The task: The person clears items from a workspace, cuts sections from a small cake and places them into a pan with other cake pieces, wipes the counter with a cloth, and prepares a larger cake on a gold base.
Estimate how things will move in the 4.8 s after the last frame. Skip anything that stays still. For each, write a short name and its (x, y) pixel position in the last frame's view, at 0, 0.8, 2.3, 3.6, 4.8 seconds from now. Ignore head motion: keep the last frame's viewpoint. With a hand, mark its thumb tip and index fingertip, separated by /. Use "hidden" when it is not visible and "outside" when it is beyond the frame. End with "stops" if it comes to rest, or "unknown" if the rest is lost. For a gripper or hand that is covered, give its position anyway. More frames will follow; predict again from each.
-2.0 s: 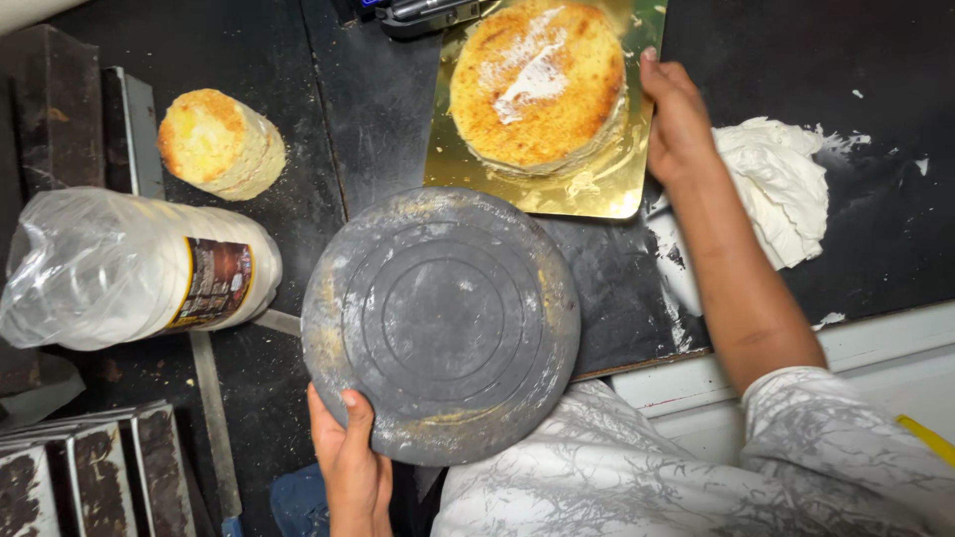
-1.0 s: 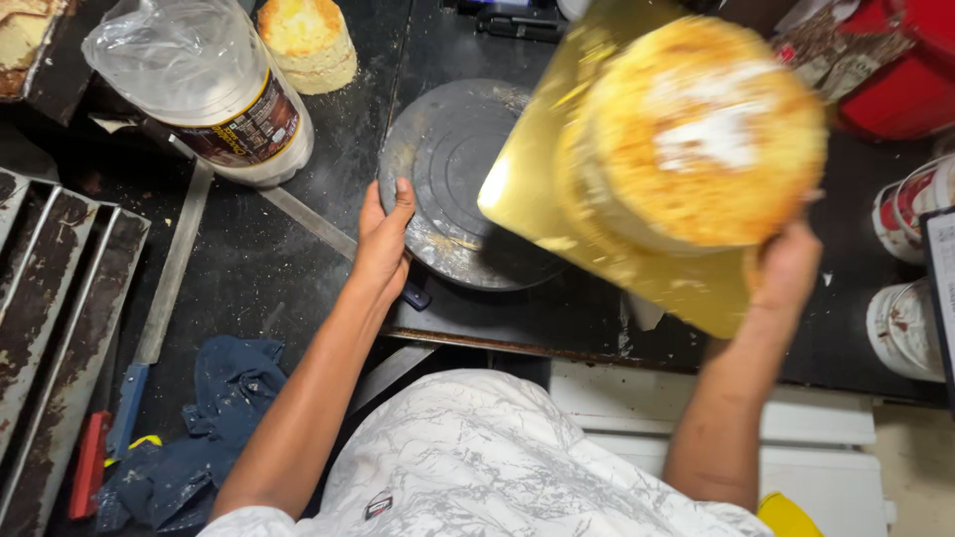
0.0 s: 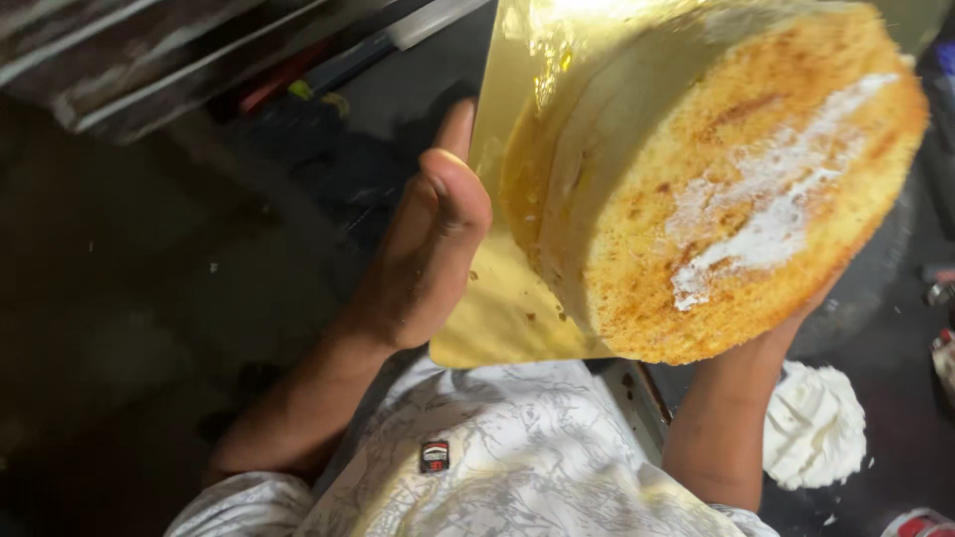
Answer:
large sponge cake on gold board: (716, 186) (507, 216) (242, 329) (866, 237) (912, 145)
left hand: (452, 165)/(505, 105) (176, 285)/(229, 231) outside (901, 103)/(839, 88) (357, 167)/(409, 145)
right hand: (862, 175)/(807, 113) (566, 210)/(539, 183) (283, 294)/(284, 273) outside (730, 314)/(770, 273)

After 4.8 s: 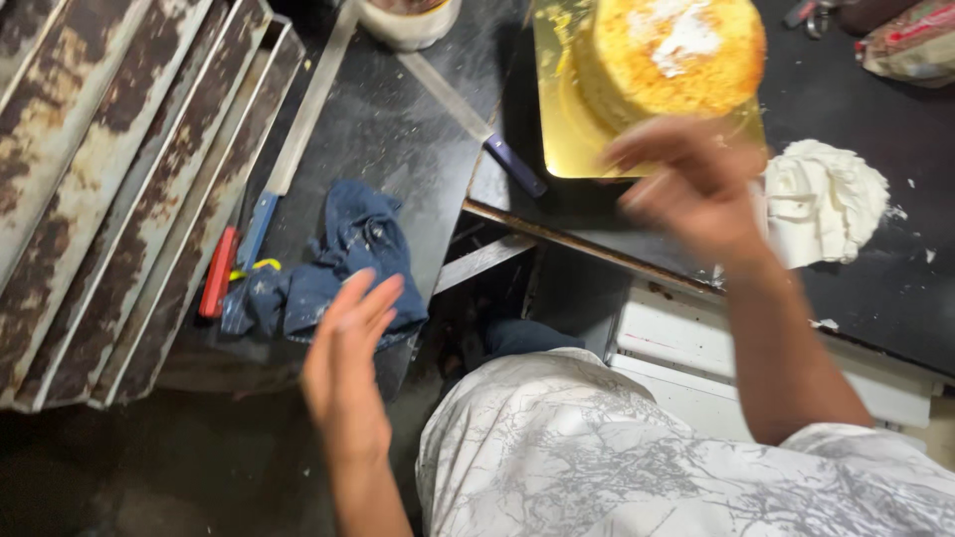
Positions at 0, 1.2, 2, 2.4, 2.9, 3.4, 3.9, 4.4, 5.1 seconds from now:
dark blue wiping cloth: hidden hidden hidden outside (382, 215) (315, 423) (302, 421) (293, 418) (493, 317)

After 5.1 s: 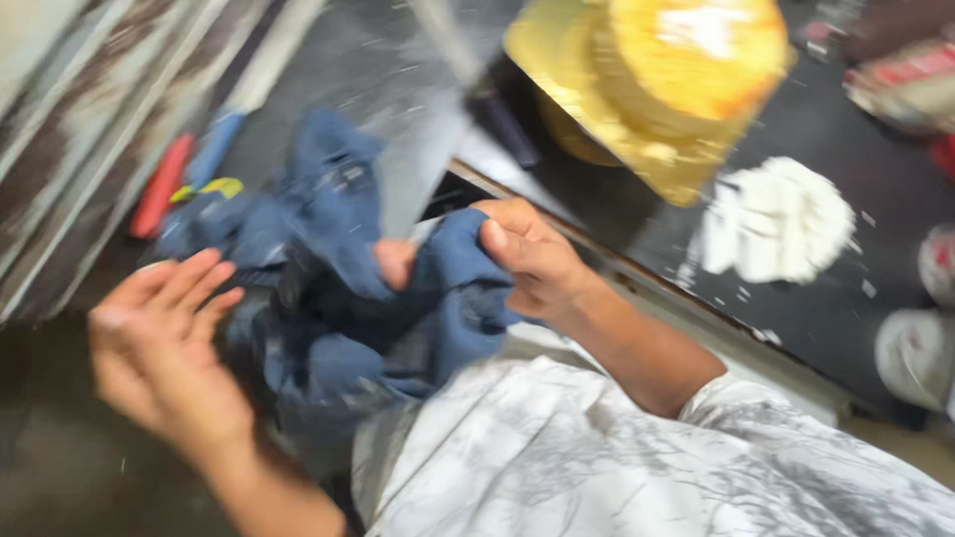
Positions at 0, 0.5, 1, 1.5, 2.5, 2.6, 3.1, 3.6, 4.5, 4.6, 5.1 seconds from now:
large sponge cake on gold board: (686, 57) (686, 57) (699, 56) (696, 55) (783, 17) (783, 17) (704, 47) (718, 33) (713, 27) (703, 29) (689, 33)
dark blue wiping cloth: (410, 328) (639, 246) (662, 209) (580, 254) (486, 181) (394, 148) (351, 147) stops
left hand: (104, 308)/(164, 273) (555, 108)/(562, 119) (603, 102)/(587, 93) (586, 87)/(576, 76) (564, 180)/(555, 75) (482, 146)/(454, 68) (575, 35)/(546, 57) outside/(575, 38) outside outside outside
right hand: (488, 219)/(441, 247) (708, 208)/(704, 196) (693, 172)/(692, 150) (612, 224)/(608, 225) (561, 112)/(549, 86) (563, 109)/(540, 64) (823, 104)/(811, 98) (836, 99)/(832, 105) (784, 65)/(763, 58) (731, 78)/(749, 60) (781, 54)/(786, 44)

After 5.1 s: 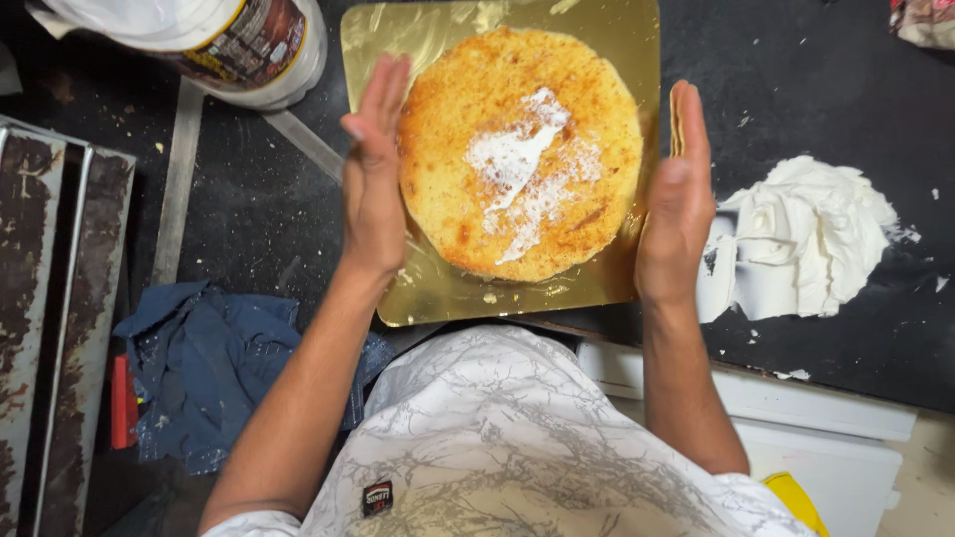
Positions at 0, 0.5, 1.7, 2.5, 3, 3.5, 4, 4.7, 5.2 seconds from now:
large sponge cake on gold board: (516, 155) (520, 154) (526, 157) (530, 139) (537, 145) (520, 142) (510, 141) (531, 108) (517, 111)
left hand: (348, 127)/(379, 53) (359, 160)/(402, 96) (313, 88)/(369, 9) (411, 120)/(423, 44) (417, 100)/(438, 35) (378, 82)/(401, 9) (353, 93)/outside (303, 133)/(352, 107) (329, 92)/(360, 150)
right hand: (649, 158)/(683, 86) (775, 99)/(682, 27) (816, 65)/outside (749, 63)/outside (722, 109)/(655, 33) (736, 119)/(646, 42) (790, 156)/(701, 60) (834, 149)/(779, 48) (758, 130)/(727, 37)

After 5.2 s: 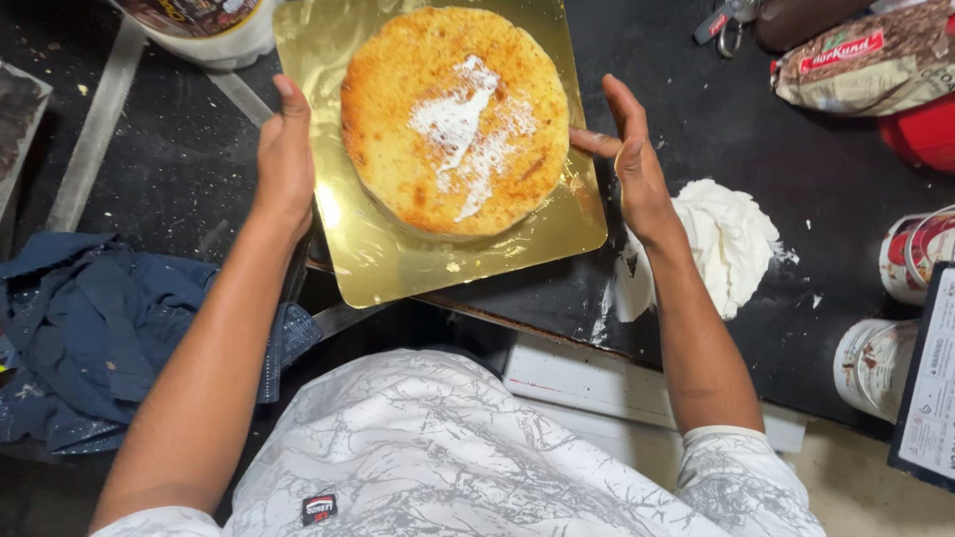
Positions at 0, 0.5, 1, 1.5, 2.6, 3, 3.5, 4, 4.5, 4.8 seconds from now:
large sponge cake on gold board: (452, 127) (464, 131) (500, 203) (500, 203) (500, 203) (500, 203) (500, 203) (510, 163) (494, 229) (494, 229)
dark blue wiping cloth: (112, 331) (112, 331) (147, 410) (66, 422) (199, 429) (385, 502) (545, 422) (515, 392) (384, 401) (322, 389)
left hand: (280, 81)/(304, 146) (303, 65)/(312, 135) (164, 418)/(96, 421) outside/(28, 419) (70, 361)/(132, 373) (389, 481)/(373, 465) (475, 348)/(465, 339) (402, 265)/(416, 258) (317, 332)/(406, 338) (178, 416)/(257, 340)
right hand: (636, 142)/(616, 80) (683, 176)/(597, 153) (428, 401)/(377, 275) outside/(13, 499) (276, 424)/(276, 394) (416, 478)/(415, 453) (598, 412)/(587, 381) (541, 370)/(548, 360) (373, 390)/(381, 369) (116, 486)/(114, 378)

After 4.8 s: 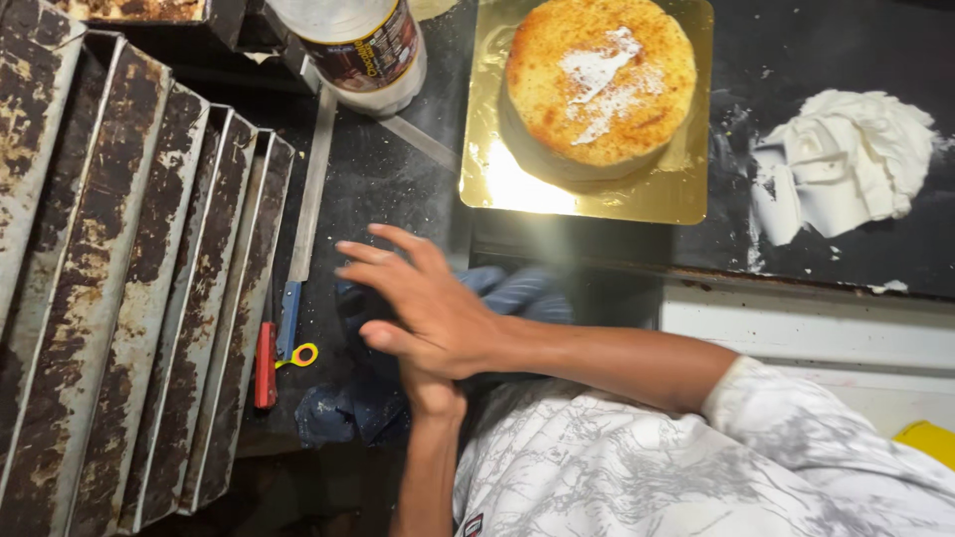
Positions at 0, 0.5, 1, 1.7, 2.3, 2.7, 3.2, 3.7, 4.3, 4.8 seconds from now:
large sponge cake on gold board: (597, 90) (597, 90) (597, 90) (597, 90) (597, 90) (597, 90) (595, 124) (599, 124) (583, 121) (586, 121)
dark blue wiping cloth: (485, 298) (366, 329) (477, 318) (587, 283) (671, 337) (677, 258) (629, 224) (610, 217) (627, 206) (634, 201)
left hand: (377, 335)/(420, 283) (218, 352)/(255, 332) (424, 295)/(484, 284) (530, 266)/(541, 303) (667, 316)/(681, 345) (586, 245)/(580, 243) (557, 211)/(565, 202) (525, 194)/(531, 221) (471, 145)/(486, 173) (490, 163)/(509, 157)
right hand: (362, 343)/(347, 271) (438, 329)/(440, 318) (493, 293)/(493, 279) (637, 312)/(634, 309) (686, 350)/(670, 323) (677, 261)/(680, 224) (634, 252)/(625, 215) (620, 248)/(606, 214) (639, 239)/(623, 206) (650, 235)/(634, 202)

